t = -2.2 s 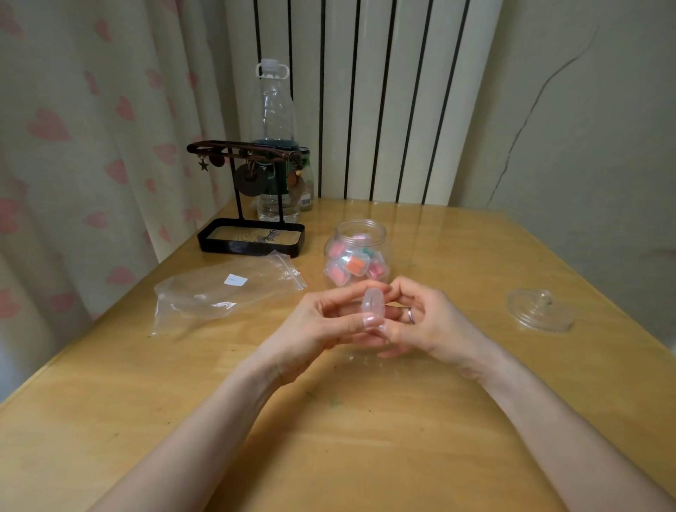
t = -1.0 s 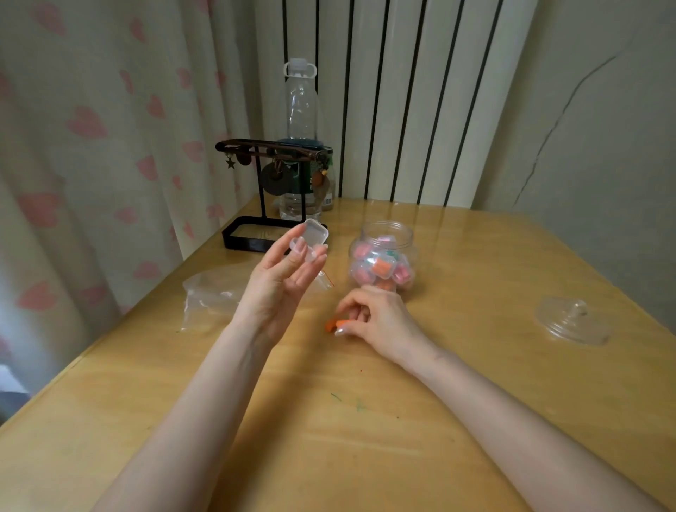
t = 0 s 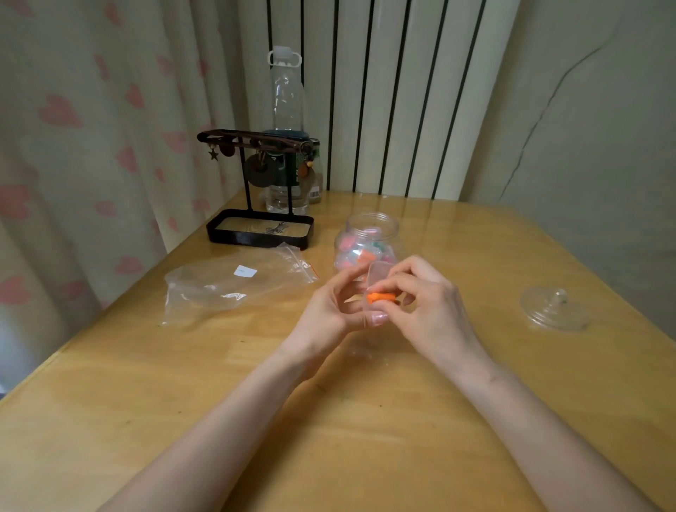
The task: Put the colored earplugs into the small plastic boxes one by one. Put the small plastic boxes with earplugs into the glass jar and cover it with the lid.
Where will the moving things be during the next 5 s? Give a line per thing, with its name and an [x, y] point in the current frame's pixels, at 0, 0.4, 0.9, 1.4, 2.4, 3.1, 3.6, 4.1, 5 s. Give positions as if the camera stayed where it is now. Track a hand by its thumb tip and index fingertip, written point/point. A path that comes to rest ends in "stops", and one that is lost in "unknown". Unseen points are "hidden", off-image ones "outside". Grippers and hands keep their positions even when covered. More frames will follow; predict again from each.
small clear plastic box: [378, 290] [376, 295] [367, 287] [378, 298] [365, 228] hidden hidden hidden hidden
orange foam earplug: [390, 297] [383, 290] [367, 287] hidden hidden hidden hidden hidden hidden
round clear jar: [368, 246] [368, 246] [368, 246] [368, 246] [369, 248] [400, 278] [412, 284] [411, 322] [381, 273]
clear jar lid with knob: [555, 307] [555, 307] [555, 307] [555, 307] [512, 270] [444, 238] [469, 253] [471, 277] [448, 251]
left hand: [385, 323]/[375, 265] [385, 322]/[375, 275] [380, 306]/[368, 274] [381, 292]/[376, 303] [396, 276]/[328, 233] [405, 316]/[382, 225] [424, 327]/[400, 222] [403, 332]/[397, 266] [357, 224]/[384, 245]
right hand: [374, 302]/[372, 292] [386, 293]/[380, 286] [383, 291]/[375, 284] [369, 316]/[371, 298] [481, 275]/[502, 251] [432, 286]/[396, 222] [433, 260]/[427, 227] [460, 330]/[424, 254] [430, 282]/[417, 200]

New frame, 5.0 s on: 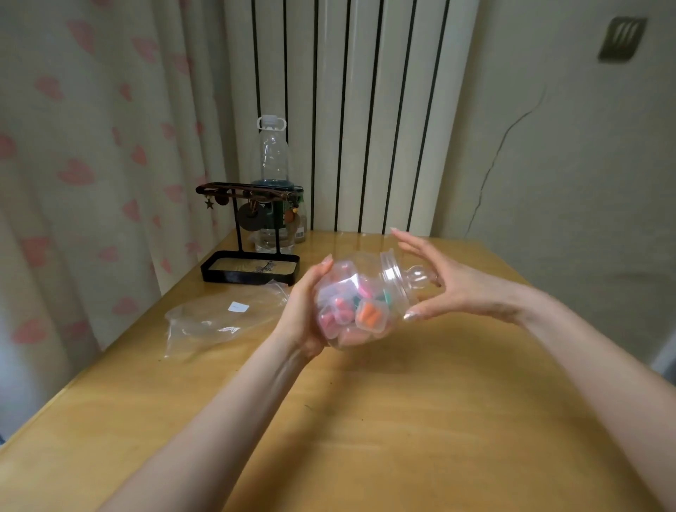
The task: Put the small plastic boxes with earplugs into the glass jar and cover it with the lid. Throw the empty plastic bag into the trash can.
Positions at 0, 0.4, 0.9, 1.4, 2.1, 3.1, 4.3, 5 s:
round clear jar: [357, 302] [359, 301] [359, 300] [400, 309] [422, 316] stops
clear jar lid with knob: [405, 281] [404, 283] [401, 268] [410, 273] hidden [488, 301] [488, 301] hidden
clear plastic zip bag: [227, 318] [227, 318] [227, 318] [230, 319] [484, 332] outside outside outside
left hand: [336, 262]/[359, 278] [336, 259]/[362, 275] [327, 262]/[361, 272] [275, 300]/[278, 302] [441, 265]/[439, 271] outside outside outside
right hand: [394, 306]/[383, 241] [401, 263]/[391, 248] [385, 294]/[377, 238] [382, 283]/[410, 252] [525, 305]/[523, 305] outside outside outside

